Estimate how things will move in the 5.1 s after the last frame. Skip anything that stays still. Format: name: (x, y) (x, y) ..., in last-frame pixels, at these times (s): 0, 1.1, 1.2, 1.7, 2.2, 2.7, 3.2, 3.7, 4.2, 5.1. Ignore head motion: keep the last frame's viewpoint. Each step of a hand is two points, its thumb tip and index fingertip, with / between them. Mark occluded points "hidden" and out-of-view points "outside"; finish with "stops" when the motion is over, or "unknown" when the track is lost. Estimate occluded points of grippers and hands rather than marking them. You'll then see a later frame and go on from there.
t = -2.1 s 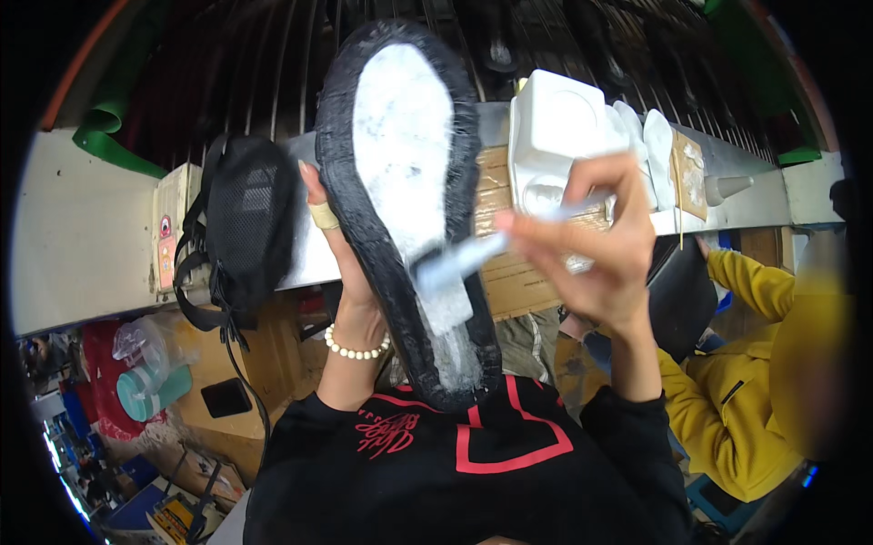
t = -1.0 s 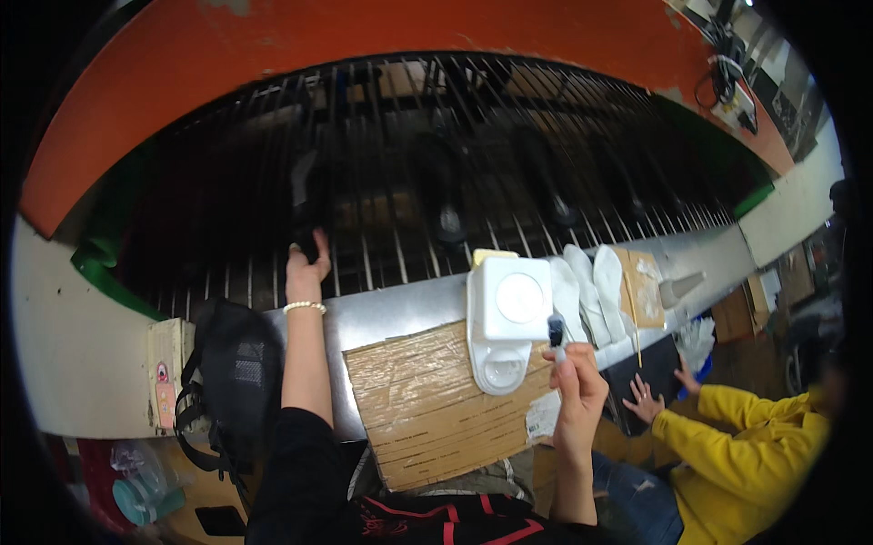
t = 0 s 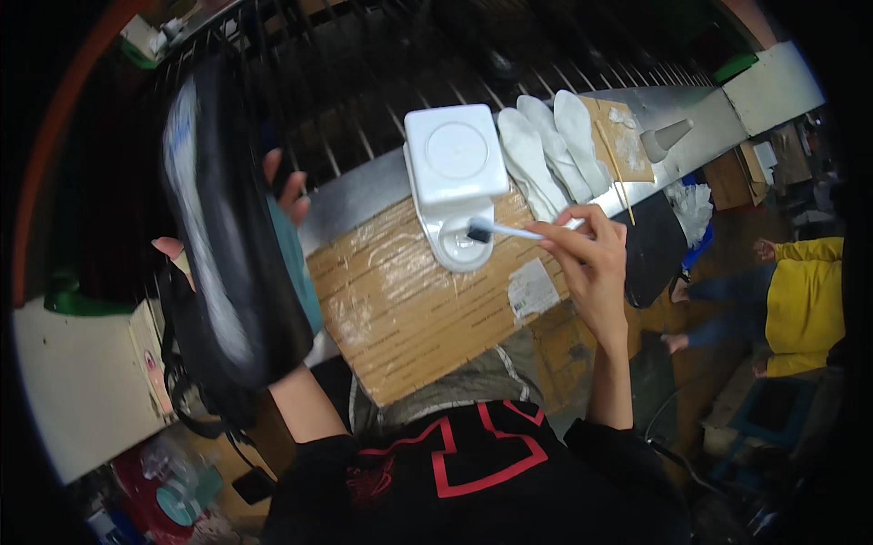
black shoe with grey underside marked 44: (232, 225) (199, 456) (199, 461) (248, 365) (258, 335) (297, 314) (316, 330) (342, 328) (337, 334) (361, 326)
pale blue glue toothbrush: (516, 232) (497, 240) (499, 232) (513, 240) (391, 320) (341, 283) (334, 231) (396, 277) (437, 347) (462, 333)
left hand: (167, 245)/(242, 177) (188, 477)/(159, 369) (188, 479)/(152, 365) (190, 409)/(186, 316) (312, 454)/(299, 320) (399, 474)/(337, 347) (409, 476)/(340, 351) (418, 466)/(370, 359) (401, 501)/(361, 366) (399, 488)/(396, 382)
right hand: (547, 241)/(543, 226) (512, 248)/(517, 240) (513, 245)/(519, 237) (530, 242)/(532, 246) (397, 340)/(389, 285) (346, 317)/(355, 241) (364, 271)/(376, 194) (392, 313)/(392, 215) (429, 364)/(413, 267) (457, 321)/(445, 235)

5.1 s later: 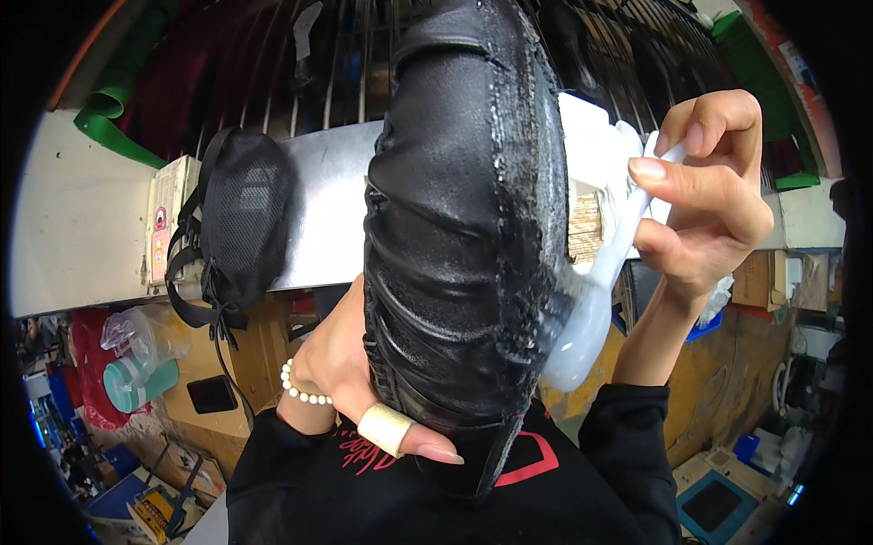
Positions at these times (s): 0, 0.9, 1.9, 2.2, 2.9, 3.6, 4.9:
black shoe with grey underside marked 44: (467, 238) (422, 250) (416, 260) (395, 258) (387, 255) (199, 288) (338, 241)
pale blue glue toothbrush: (610, 259) (589, 290) (583, 300) (578, 304) (519, 166) (574, 234) (566, 296)
left hand: (423, 433)/(492, 303) (405, 437)/(436, 323) (400, 429)/(383, 401) (391, 427)/(363, 412) (307, 403)/(298, 272) (103, 265)/(212, 112) (202, 261)/(255, 194)
right hand: (602, 250)/(634, 169) (586, 272)/(611, 205) (592, 278)/(617, 212) (577, 285)/(603, 225) (537, 202)/(545, 156) (586, 244)/(599, 241) (552, 329)/(560, 237)

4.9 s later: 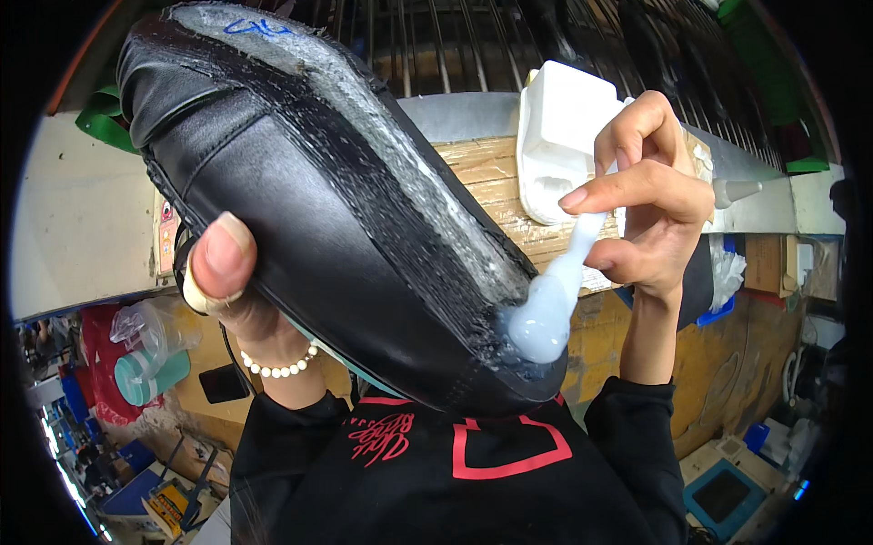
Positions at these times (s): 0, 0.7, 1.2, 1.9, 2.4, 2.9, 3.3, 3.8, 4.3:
black shoe with grey underside marked 44: (341, 211) (356, 220) (398, 268) (429, 315) (459, 318) (407, 283) (163, 97) (308, 165) (338, 89)
pale blue glue toothbrush: (576, 256) (561, 246) (529, 239) (473, 254) (477, 248) (603, 159) (584, 188) (600, 200) (547, 178)
left hand: (204, 236)/(257, 169) (204, 212)/(267, 154) (297, 176)/(372, 156) (464, 217)/(578, 221) (461, 287)/(600, 250) (286, 273)/(474, 109) (79, 348)/(110, 75) (261, 135)/(173, 93) (359, 258)/(172, 99)
right hand: (562, 290)/(568, 196) (552, 279)/(551, 189) (523, 282)/(512, 193) (472, 264)/(461, 211) (480, 263)/(465, 217) (609, 180)/(618, 162) (588, 205)/(607, 203) (608, 206)/(608, 211) (531, 207)/(584, 132)

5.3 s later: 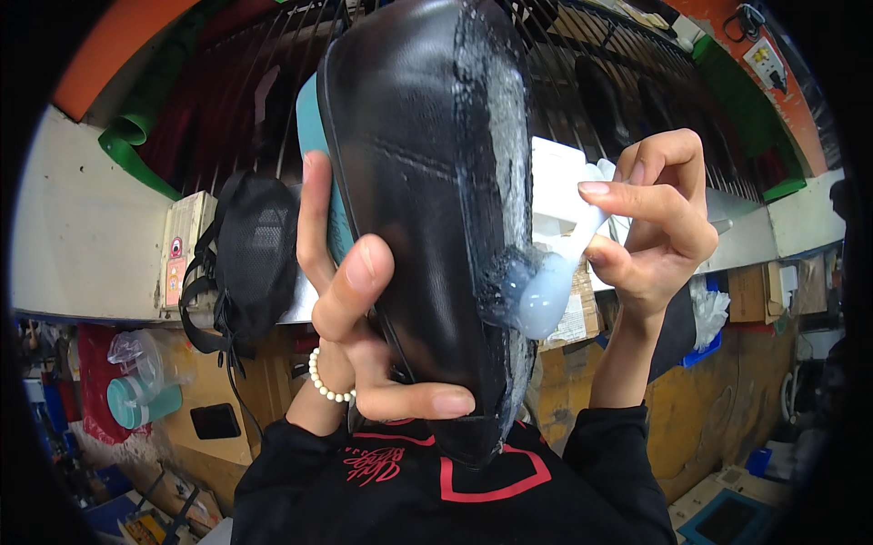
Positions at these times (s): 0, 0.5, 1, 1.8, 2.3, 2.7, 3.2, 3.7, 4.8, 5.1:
black shoe with grey underside marked 44: (430, 225) (433, 251) (410, 238) (423, 261) (434, 275) (432, 285) (425, 289) (403, 288) (420, 298) (433, 325)
pale blue glue toothbrush: (576, 243) (568, 324) (546, 312) (560, 316) (552, 293) (561, 330) (520, 273) (536, 325) (522, 320) (503, 317)
left hand: (493, 307)/(493, 427) (490, 270)/(479, 346) (440, 243)/(357, 250) (452, 243)/(386, 233) (428, 220)/(363, 192) (408, 196)/(330, 155) (433, 255)/(313, 144) (392, 232)/(313, 145) (434, 282)/(378, 173) (459, 345)/(453, 234)
right hand: (563, 267)/(584, 186) (555, 321)/(574, 256) (533, 325)/(556, 272) (541, 328)/(560, 261) (550, 313)/(566, 245) (545, 345)/(561, 279) (524, 302)/(536, 241) (514, 330)/(524, 281) (505, 347)/(506, 270) (488, 324)/(486, 263)

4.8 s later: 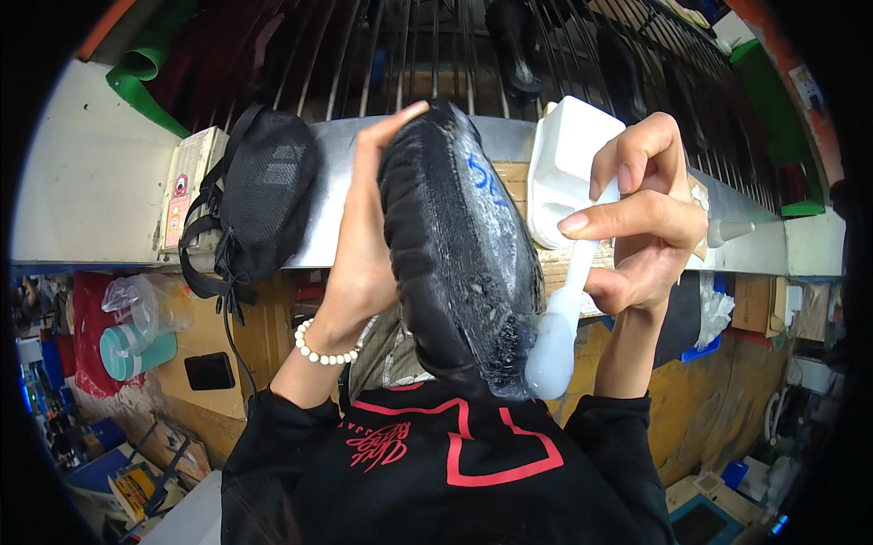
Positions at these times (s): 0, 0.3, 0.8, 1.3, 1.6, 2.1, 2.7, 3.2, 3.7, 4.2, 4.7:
black shoe with grey underside marked 44: (457, 245) (466, 277) (465, 297) (444, 303) (445, 292) (386, 139) (375, 47) hidden hidden hidden hidden
pale blue glue toothbrush: (576, 279) (554, 273) (550, 275) (477, 235) (541, 241) (698, 225) (705, 250) (700, 249) (685, 239) (593, 102) (611, 128)
white plastic glue dispenser: (570, 163) (570, 163) (570, 163) (570, 163) (570, 163) (570, 163) (570, 163) (626, 154) (622, 159) (595, 151) (609, 182)
small pale yellow block: hidden hidden hidden hidden hidden hidden hidden hidden (638, 143) (580, 122) (602, 157)
left hand: (473, 229)/(423, 104) (495, 302)/(495, 181) (505, 333)/(510, 220) (464, 291)/(448, 178) (404, 306)/(408, 182) (345, 118)/(421, 111) (331, 71)/(356, 63) (555, 196)/(629, 124) (539, 193)/(612, 91) (533, 191)/(593, 57) (562, 213)/(626, 86)
right hand: (555, 307)/(563, 222) (534, 280)/(544, 210) (538, 269)/(535, 216) (510, 238)/(502, 204) (549, 244)/(548, 219) (693, 226)/(687, 220) (705, 253)/(693, 239) (682, 250)/(670, 246) (660, 226)/(652, 219) (553, 132)/(574, 109) (566, 162)/(592, 135)

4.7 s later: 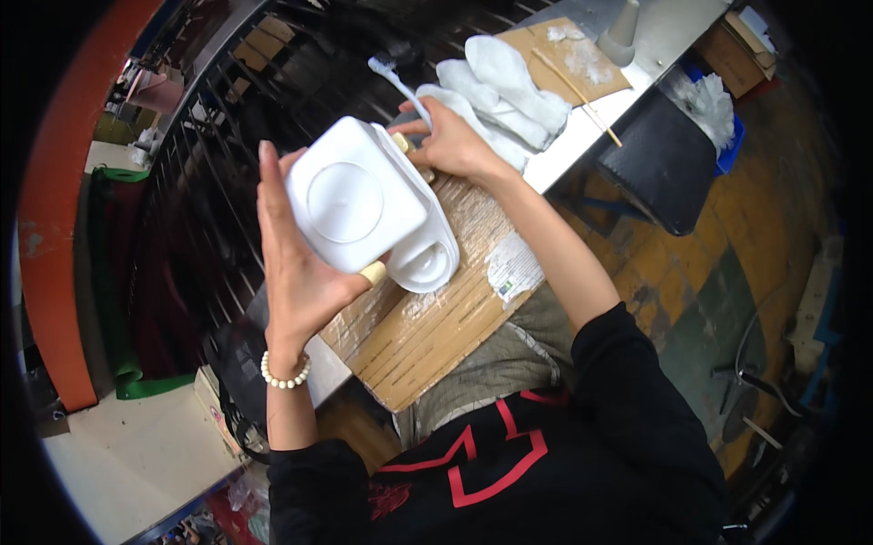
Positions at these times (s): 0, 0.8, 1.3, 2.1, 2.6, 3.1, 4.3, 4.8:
black shoe with grey underside: hidden (256, 143) (234, 226) (199, 425) (211, 472) (220, 450) (285, 350) (310, 358)
pale blue glue toothbrush: (405, 91) (607, 129) (537, 127) (463, 221) (465, 220) (498, 227) (247, 325) (209, 249)
white plastic glue dispenser: (368, 204) (384, 177) stops
left hand: (384, 258)/(267, 139) (291, 129)/(251, 136) (208, 242)/(213, 217) (208, 412)/(203, 390) (199, 452)/(194, 415) (207, 480)/(208, 389) (395, 467)/(309, 360) (397, 483)/(326, 386)
right hand: (400, 165)/(403, 113) (563, 170)/(563, 138) (522, 165)/(523, 137) (485, 233)/(484, 222) (487, 227)/(491, 220) (518, 226)/(529, 225) (265, 347)/(237, 306) (243, 289)/(229, 240)

